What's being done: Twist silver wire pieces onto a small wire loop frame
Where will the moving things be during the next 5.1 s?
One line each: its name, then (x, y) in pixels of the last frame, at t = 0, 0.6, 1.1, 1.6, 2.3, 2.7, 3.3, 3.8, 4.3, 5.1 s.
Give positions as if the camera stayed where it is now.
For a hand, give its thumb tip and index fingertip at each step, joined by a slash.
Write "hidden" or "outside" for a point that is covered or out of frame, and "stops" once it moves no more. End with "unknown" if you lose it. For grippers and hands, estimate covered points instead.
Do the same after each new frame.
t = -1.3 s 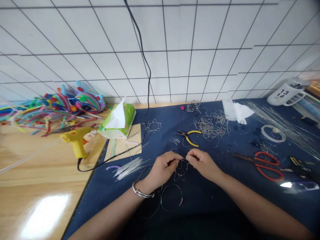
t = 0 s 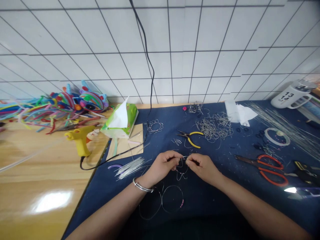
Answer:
small flower-shaped silver wire loop frame: (182, 168) (184, 171) (184, 150) (186, 145) (184, 145) stops
left hand: (179, 159)/(183, 158) (182, 159)/(183, 157) (180, 150)/(181, 144) (183, 147)/(183, 142) (181, 144)/(182, 142) (180, 146)/(181, 146) (180, 142)/(181, 147) (180, 142)/(180, 147) (181, 141)/(181, 145) (179, 138)/(183, 145)
right hand: (190, 161)/(190, 167) (189, 160)/(189, 164) (190, 142)/(190, 147) (192, 139)/(191, 144) (190, 140)/(190, 145) (189, 143)/(187, 145) stops

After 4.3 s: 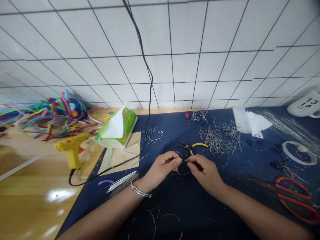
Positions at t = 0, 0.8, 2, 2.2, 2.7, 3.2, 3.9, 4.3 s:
left hand: (181, 160)/(181, 164) (179, 156)/(183, 165) (180, 160)/(183, 163) (180, 160)/(182, 161) (179, 161)/(180, 155) (179, 159)/(182, 158) (183, 162)/(184, 167) (183, 163)/(183, 168)
right hand: (191, 165)/(187, 162) (192, 164)/(187, 163) (191, 167)/(186, 163) (190, 168)/(188, 168) (190, 167)/(188, 167) (192, 164)/(188, 163) (190, 167)/(187, 165) (190, 167)/(188, 169)

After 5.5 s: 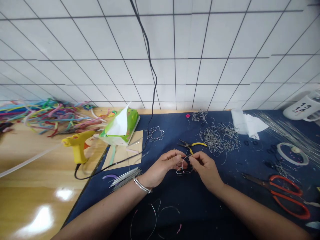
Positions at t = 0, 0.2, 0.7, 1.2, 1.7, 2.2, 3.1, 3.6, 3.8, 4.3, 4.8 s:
left hand: (180, 156)/(185, 156) (180, 156)/(183, 156) (182, 160)/(181, 155) (181, 158)/(181, 157) (181, 157)/(183, 155) (184, 158)/(185, 156) (180, 159)/(180, 163) (181, 159)/(181, 162) (183, 160)/(183, 162) (182, 158)/(183, 159) (181, 155)/(185, 157)

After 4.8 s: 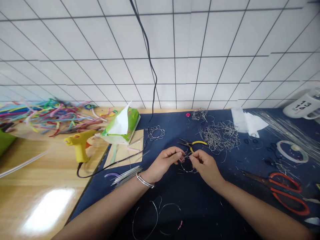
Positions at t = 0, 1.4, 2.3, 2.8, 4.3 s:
small flower-shaped silver wire loop frame: (187, 164) (186, 163) (181, 168) (182, 169) (174, 160)
left hand: (182, 153)/(185, 155) (182, 157)/(181, 156) (184, 159)/(184, 164) (184, 161)/(185, 166) (170, 154)/(171, 150)
right hand: (193, 158)/(193, 162) (193, 157)/(192, 160) (188, 163)/(185, 160) (189, 165)/(189, 166) (182, 158)/(182, 156)

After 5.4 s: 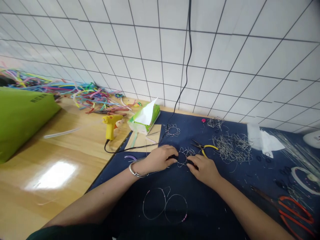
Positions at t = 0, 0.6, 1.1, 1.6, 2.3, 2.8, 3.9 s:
small flower-shaped silver wire loop frame: (183, 158) (182, 157) (182, 158) (178, 158) (175, 157) (178, 160) (179, 154)
left hand: (177, 160)/(180, 156) (172, 160)/(178, 154) (176, 154)/(182, 149) (174, 158)/(178, 150) (172, 155)/(174, 153) (175, 160)/(175, 160) (176, 158)/(176, 153)
right hand: (191, 164)/(188, 158) (190, 163)/(188, 158) (190, 159)/(186, 151) (191, 156)/(186, 151) (185, 164)/(181, 160) stops

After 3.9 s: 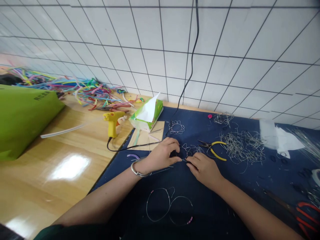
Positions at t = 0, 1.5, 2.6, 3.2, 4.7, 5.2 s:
left hand: (180, 158)/(180, 152) (179, 156)/(180, 156) (182, 163)/(182, 152) (183, 160)/(181, 153) (185, 164)/(185, 150) (181, 163)/(183, 150)
right hand: (191, 164)/(187, 160) (186, 160)/(189, 159) (189, 168)/(186, 164) (196, 158)/(193, 156) (191, 158)/(189, 150) (191, 158)/(189, 150)

